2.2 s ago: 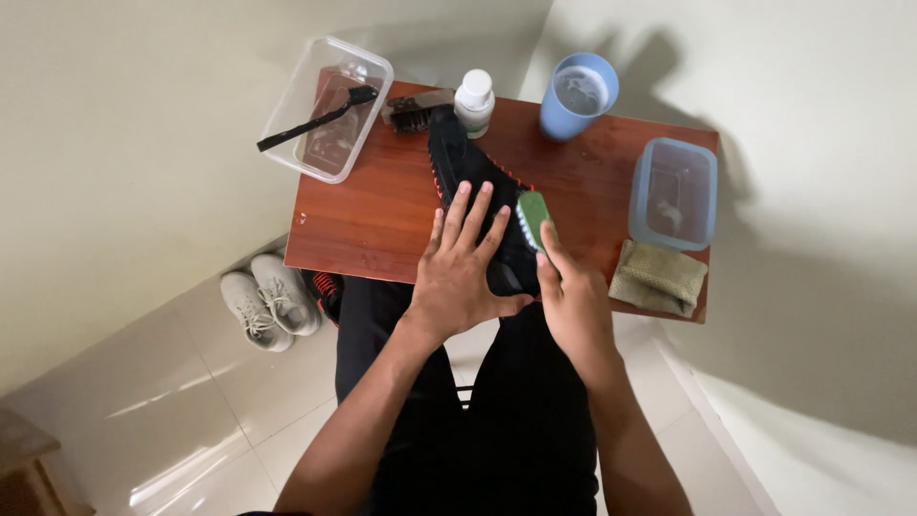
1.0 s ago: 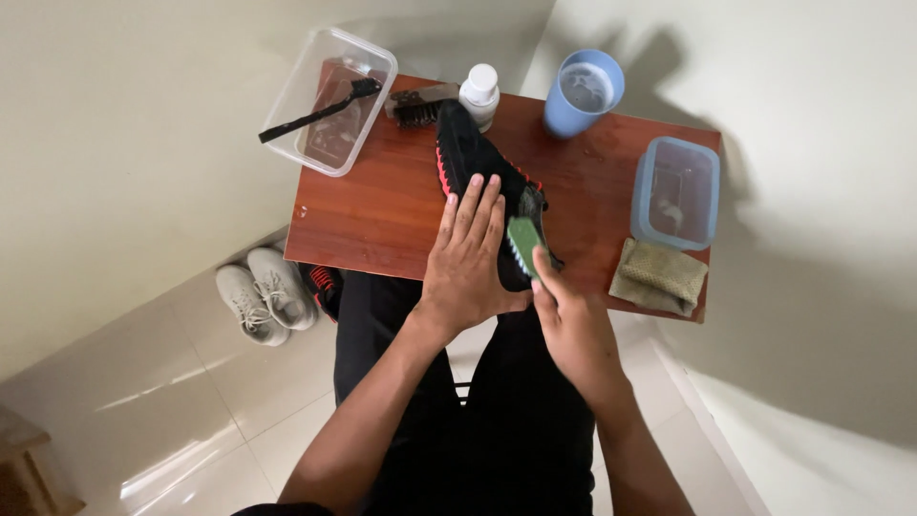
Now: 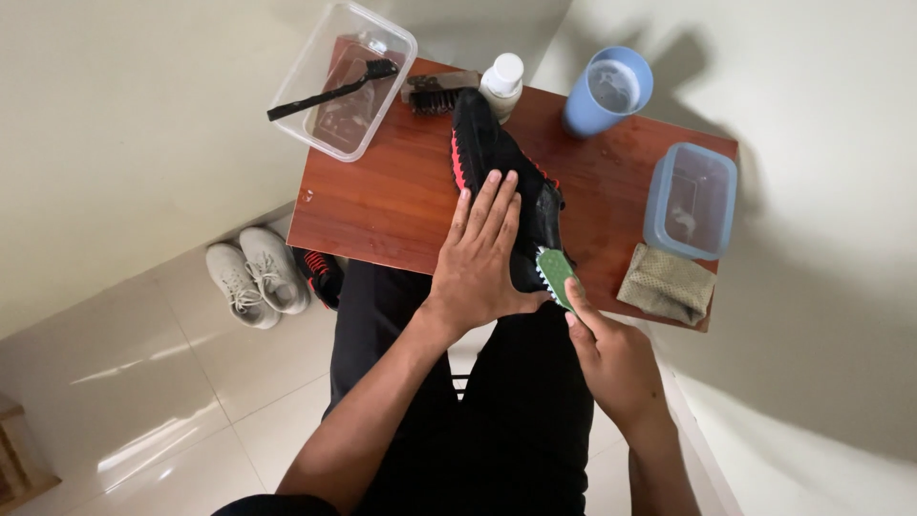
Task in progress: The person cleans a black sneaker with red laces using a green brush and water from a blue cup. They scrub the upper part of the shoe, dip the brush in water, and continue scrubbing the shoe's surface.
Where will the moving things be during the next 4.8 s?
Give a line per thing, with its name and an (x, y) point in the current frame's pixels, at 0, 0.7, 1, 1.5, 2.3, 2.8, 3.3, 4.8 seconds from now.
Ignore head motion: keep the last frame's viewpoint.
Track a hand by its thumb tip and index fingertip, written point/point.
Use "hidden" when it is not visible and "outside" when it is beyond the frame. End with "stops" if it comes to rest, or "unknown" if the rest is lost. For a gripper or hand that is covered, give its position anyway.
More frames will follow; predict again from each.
green scrub brush with white bristles: (563, 284) (558, 253) (570, 272) (565, 228) (555, 226) (568, 283) (562, 206) (553, 281)
right hand: (573, 321)/(568, 280) (561, 289)/(568, 244) (570, 301)/(573, 261) (565, 257)/(576, 215) (553, 257)/(562, 216) (574, 321)/(577, 280) (554, 237)/(568, 194) (560, 318)/(559, 276)

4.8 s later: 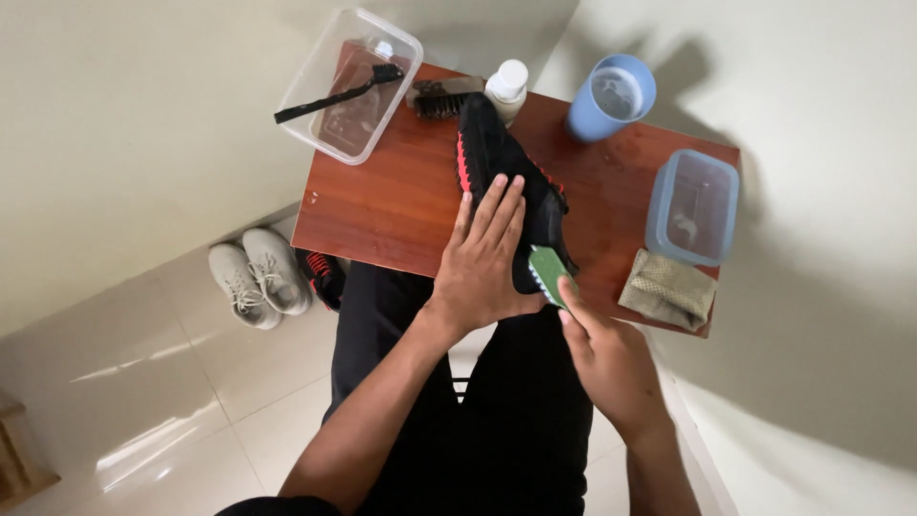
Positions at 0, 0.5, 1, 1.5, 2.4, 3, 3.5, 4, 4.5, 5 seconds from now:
green scrub brush with white bristles: (556, 284) (556, 213) (588, 283) (567, 205) (592, 258) (627, 188) (659, 110) (641, 105) (650, 100) (637, 109)
left hand: (545, 304)/(521, 197) (547, 304)/(524, 198) (548, 301)/(521, 198) (546, 302)/(523, 198) (545, 301)/(523, 200) (589, 248)/(574, 174) (623, 183)/(606, 122) (611, 163)/(602, 108) stops
right hand: (563, 320)/(562, 279) (559, 248)/(565, 204) (594, 315)/(598, 278) (576, 249)/(585, 208) (596, 284)/(600, 251) (632, 221)/(627, 203) (678, 136)/(676, 123) (642, 104)/(644, 97) (685, 85)/(693, 92) (652, 91)/(658, 93)

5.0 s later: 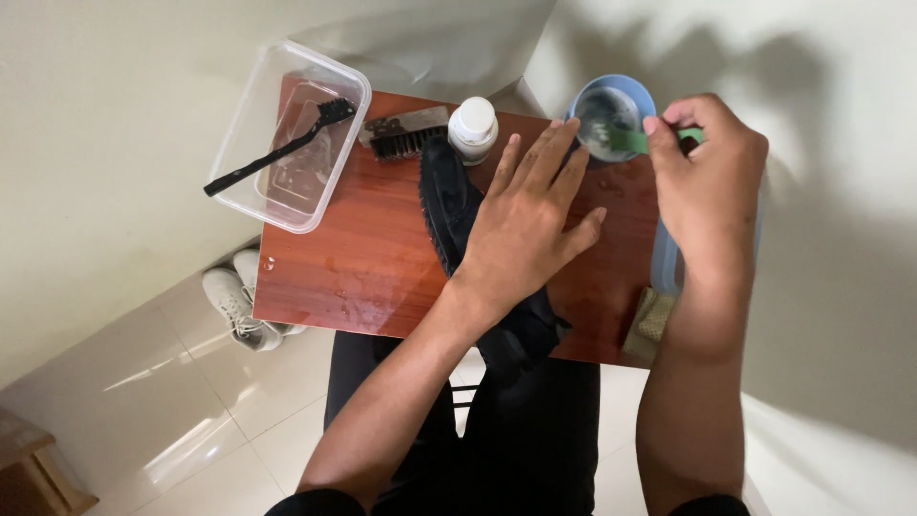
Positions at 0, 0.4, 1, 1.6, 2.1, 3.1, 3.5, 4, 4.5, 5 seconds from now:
green scrub brush with white bristles: (635, 140) (650, 141) (678, 130) (639, 141) (635, 142) (621, 140) (620, 177) (568, 292) (545, 298) (643, 220)
black sneaker with red laces: (471, 242) (471, 242) (471, 242) (471, 242) (471, 242) (471, 242) (471, 242) (471, 242) (492, 263) (495, 268)
left hand: (598, 208)/(585, 149) (597, 206)/(580, 147) (595, 207)/(577, 148) (627, 220)/(610, 161) (623, 211)/(606, 152) (604, 203)/(594, 149) (577, 217)/(567, 162) (502, 319)/(491, 273) (515, 345)/(476, 287) (519, 337)/(498, 288)
right hand: (653, 120)/(661, 121) (700, 119)/(706, 134) (731, 124)/(727, 146) (654, 183)/(656, 173) (641, 189)/(646, 170) (623, 183)/(623, 170) (612, 237)/(612, 202) (579, 358)/(580, 320) (555, 341)/(561, 294) (648, 254)/(625, 225)

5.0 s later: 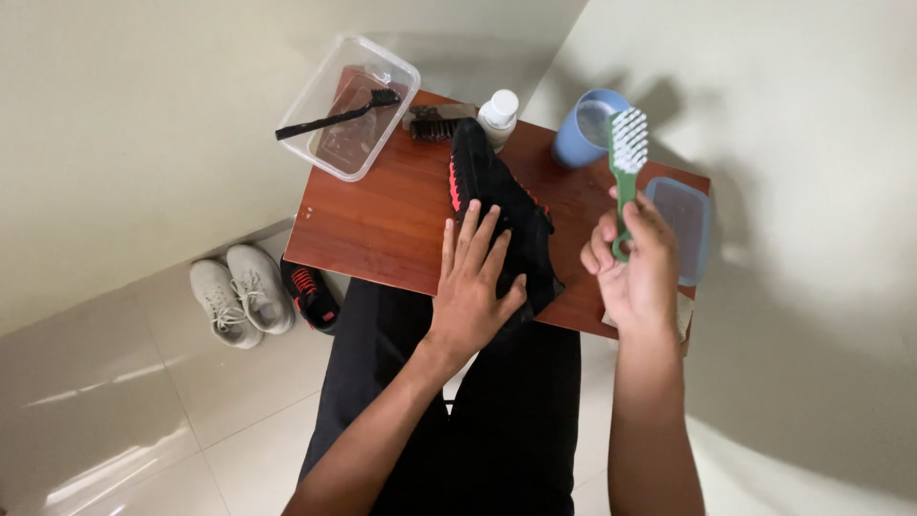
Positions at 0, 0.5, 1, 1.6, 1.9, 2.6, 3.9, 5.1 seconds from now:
green scrub brush with white bristles: (626, 179) (609, 159) (607, 162) (553, 246) (543, 241) (541, 244) (528, 281) (530, 282)
left hand: (524, 276)/(510, 232) (573, 233)/(561, 185) (598, 192)/(590, 147) (520, 272)/(495, 217) (522, 285)/(497, 226) (524, 293)/(495, 225) (511, 316)/(495, 223) (511, 315)/(492, 224)
right hand: (630, 204)/(612, 186) (614, 178)/(599, 174) (612, 188)/(597, 185) (561, 275)/(569, 246) (547, 282)/(549, 247) (544, 282)/(544, 247) (543, 318)/(534, 282) (550, 326)/(535, 282)

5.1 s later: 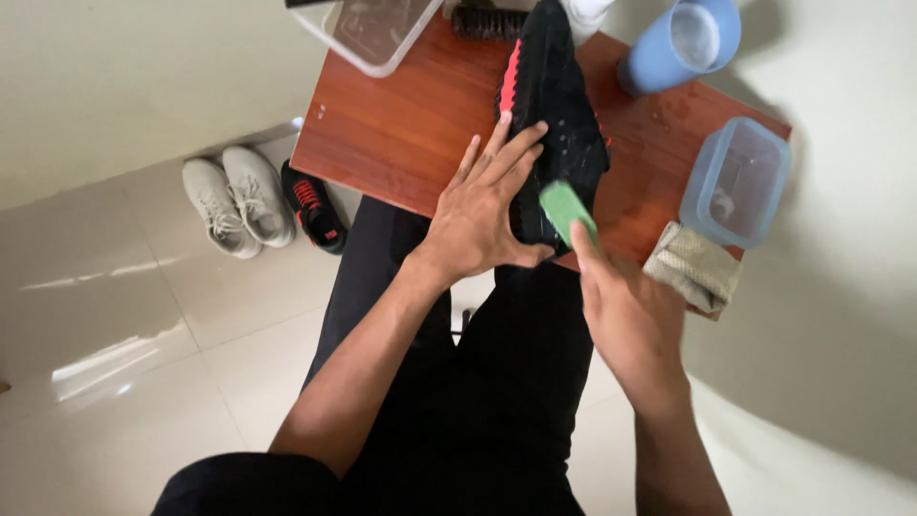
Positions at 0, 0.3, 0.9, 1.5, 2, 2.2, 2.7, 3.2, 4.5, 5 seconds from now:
green scrub brush with white bristles: (572, 224) (574, 214) (585, 230) (582, 248) (584, 266) (581, 227) (580, 233) (578, 251) (572, 224) (577, 258)
black sneaker with red laces: (553, 129) (556, 131) (561, 132) (564, 134) (564, 143) (562, 141) (562, 143) (559, 151) (557, 144) (557, 144)
left hand: (545, 258)/(539, 150) (549, 259)/(542, 150) (548, 257)/(546, 154) (547, 258)/(547, 155) (549, 255)/(554, 179) (547, 251)/(562, 196) (549, 249)/(560, 202) (551, 249)/(553, 201) (545, 252)/(540, 221) (543, 252)/(538, 220)
right hand: (586, 274)/(578, 224) (580, 260)/(581, 219) (571, 261)/(589, 231) (567, 275)/(586, 247) (579, 300)/(590, 272) (574, 261)/(587, 231) (574, 267)/(587, 238) (577, 289)/(582, 257) (570, 261)/(574, 228) (574, 297)/(580, 264)

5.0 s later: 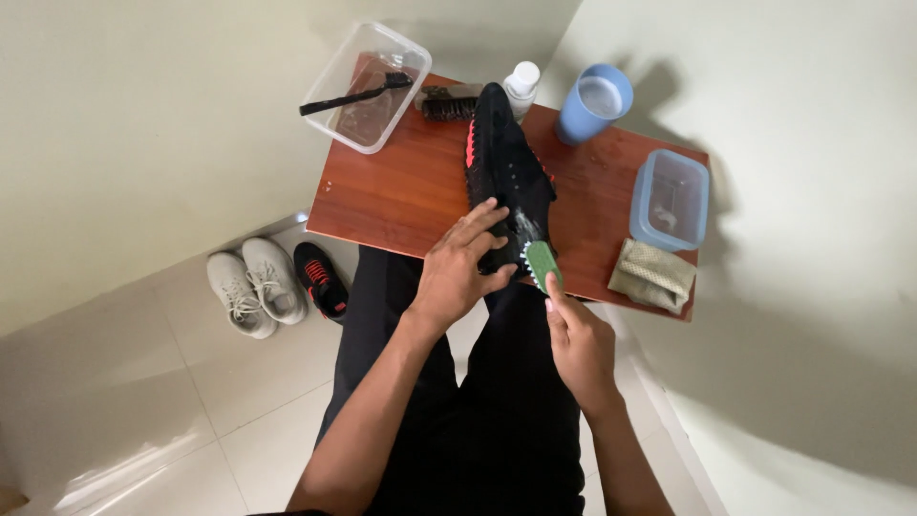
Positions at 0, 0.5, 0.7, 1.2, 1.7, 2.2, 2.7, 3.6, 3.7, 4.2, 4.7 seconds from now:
green scrub brush with white bristles: (546, 274) (547, 274) (539, 263) (537, 247) (537, 245) (544, 263) (514, 217) (539, 255) (544, 269) (540, 241) (549, 289)
right hand: (550, 309)/(549, 278) (556, 310)/(550, 276) (549, 298)/(543, 264) (545, 282)/(537, 249) (541, 277)/(542, 246) (557, 300)/(544, 267) (527, 252)/(512, 217) (550, 288)/(542, 256) (551, 301)/(545, 269) (542, 269)/(542, 241) (549, 318)/(550, 289)

